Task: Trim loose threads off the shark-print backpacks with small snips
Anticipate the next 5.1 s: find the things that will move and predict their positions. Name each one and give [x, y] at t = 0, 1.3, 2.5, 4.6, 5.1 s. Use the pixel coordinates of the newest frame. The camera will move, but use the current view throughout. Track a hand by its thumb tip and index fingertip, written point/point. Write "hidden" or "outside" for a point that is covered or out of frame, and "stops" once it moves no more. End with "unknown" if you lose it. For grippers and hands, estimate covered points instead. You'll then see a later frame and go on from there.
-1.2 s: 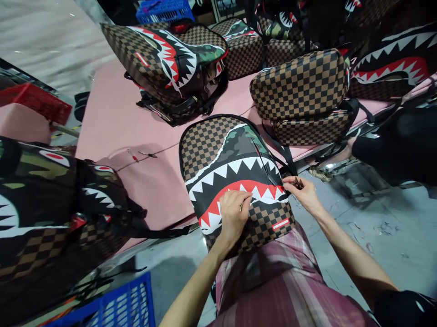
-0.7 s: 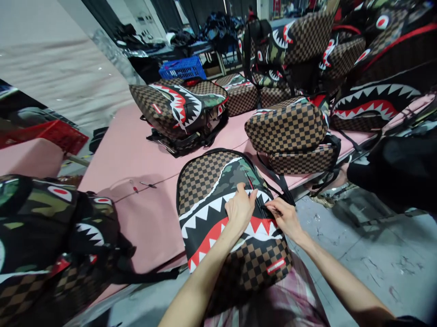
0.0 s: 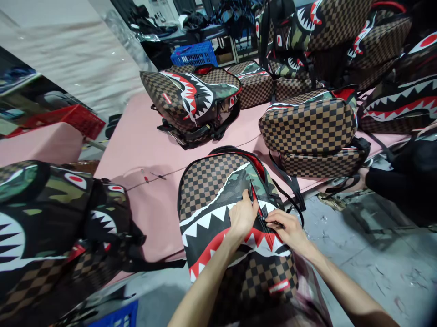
checkered camo shark-print backpack: [236, 232] [233, 235] [220, 239] [204, 251] [205, 248]
small black thread snips: [269, 223] [264, 188] [263, 170] stops
left hand: [254, 201]/[246, 192] [255, 224]/[257, 205] [231, 221]/[227, 206] [220, 248]/[224, 238] [235, 230]/[243, 222]
right hand: [270, 225]/[265, 225] [264, 187]/[263, 184] [265, 172]/[264, 168] [225, 235]/[230, 242] unknown

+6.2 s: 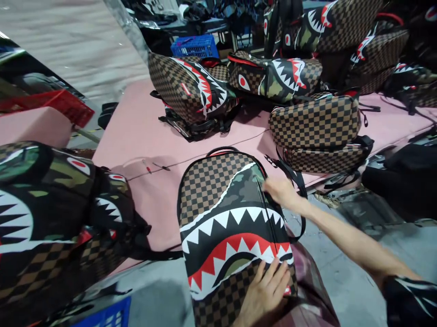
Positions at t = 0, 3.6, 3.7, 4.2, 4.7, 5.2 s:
checkered camo shark-print backpack: [234, 241] [248, 259] [272, 240] [283, 243] [276, 277] [270, 283]
small black thread snips: [271, 161] [287, 198] hidden hidden hidden [284, 232]
left hand: [291, 295]/[290, 273] [194, 220]/[197, 231] [214, 212]/[212, 225] [248, 198]/[237, 227] [236, 227]/[226, 225] [246, 220]/[237, 224]
right hand: [265, 188]/[261, 193] [281, 199]/[288, 202] [297, 179]/[296, 191] [310, 179]/[302, 186] unknown

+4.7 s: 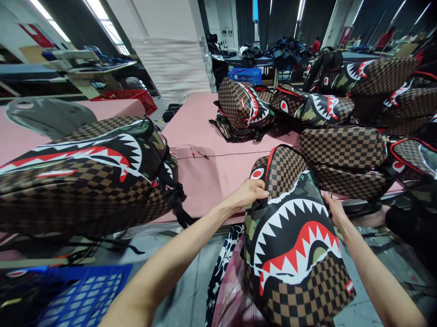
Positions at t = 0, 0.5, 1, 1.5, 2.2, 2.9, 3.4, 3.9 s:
checkered camo shark-print backpack: [297, 236] [293, 237] [272, 231] [299, 234] [297, 236] [295, 240] stops
small black thread snips: hidden [308, 207] [325, 210] [335, 216] [330, 217] [328, 222] [327, 222] [329, 218]
left hand: [273, 195]/[264, 194] [280, 193]/[273, 195] [284, 192]/[275, 194] [315, 200]/[307, 202] [315, 202]/[307, 204] [313, 206]/[306, 208] stops

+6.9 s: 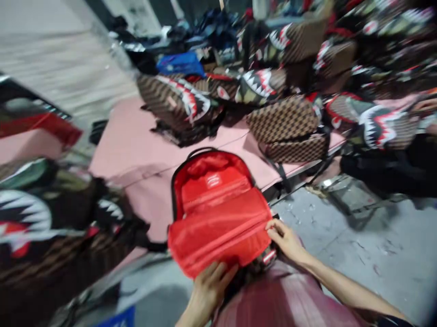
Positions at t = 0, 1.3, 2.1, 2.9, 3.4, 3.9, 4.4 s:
checkered camo shark-print backpack: [218, 216] [226, 229] [230, 220] [222, 207] [235, 220] [245, 203] [239, 205]
small black thread snips: hidden hidden [239, 191] [246, 176] [275, 192] [256, 181] [255, 181]
left hand: [233, 270]/[240, 260] [230, 206]/[225, 217] [194, 215]/[199, 214] [215, 152]/[218, 152] unknown
right hand: [268, 229]/[265, 230] [274, 235]/[273, 236] [239, 191]/[241, 190] [247, 173]/[240, 172] [271, 188]/[266, 190] [263, 174]/[244, 164] [264, 178]/[243, 168]

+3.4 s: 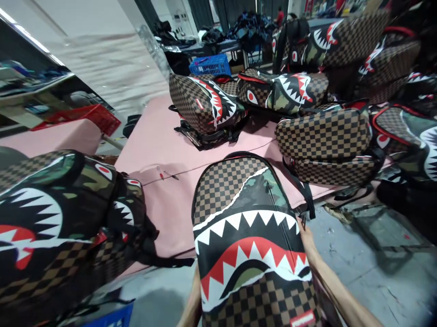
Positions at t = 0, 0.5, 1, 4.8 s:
checkered camo shark-print backpack: [251, 247] [273, 247] [266, 249] [217, 248]
small black thread snips: [302, 221] [292, 219] [290, 219] [284, 223]
right hand: [299, 216]/[290, 214] [303, 212]/[277, 192] [304, 217]/[276, 197] [260, 212]/[226, 196]

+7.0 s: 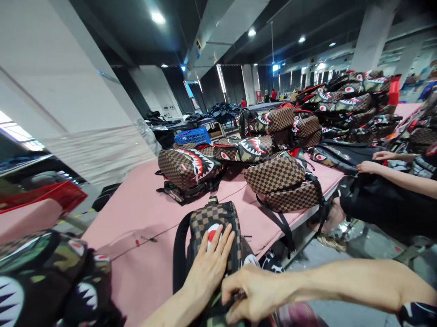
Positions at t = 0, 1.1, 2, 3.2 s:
checkered camo shark-print backpack: [215, 263] [224, 303] [219, 308] [219, 317]
left hand: [224, 248]/[237, 230] outside [200, 326]/outside outside
right hand: [234, 323]/[227, 308] outside outside [227, 310]/[226, 294]

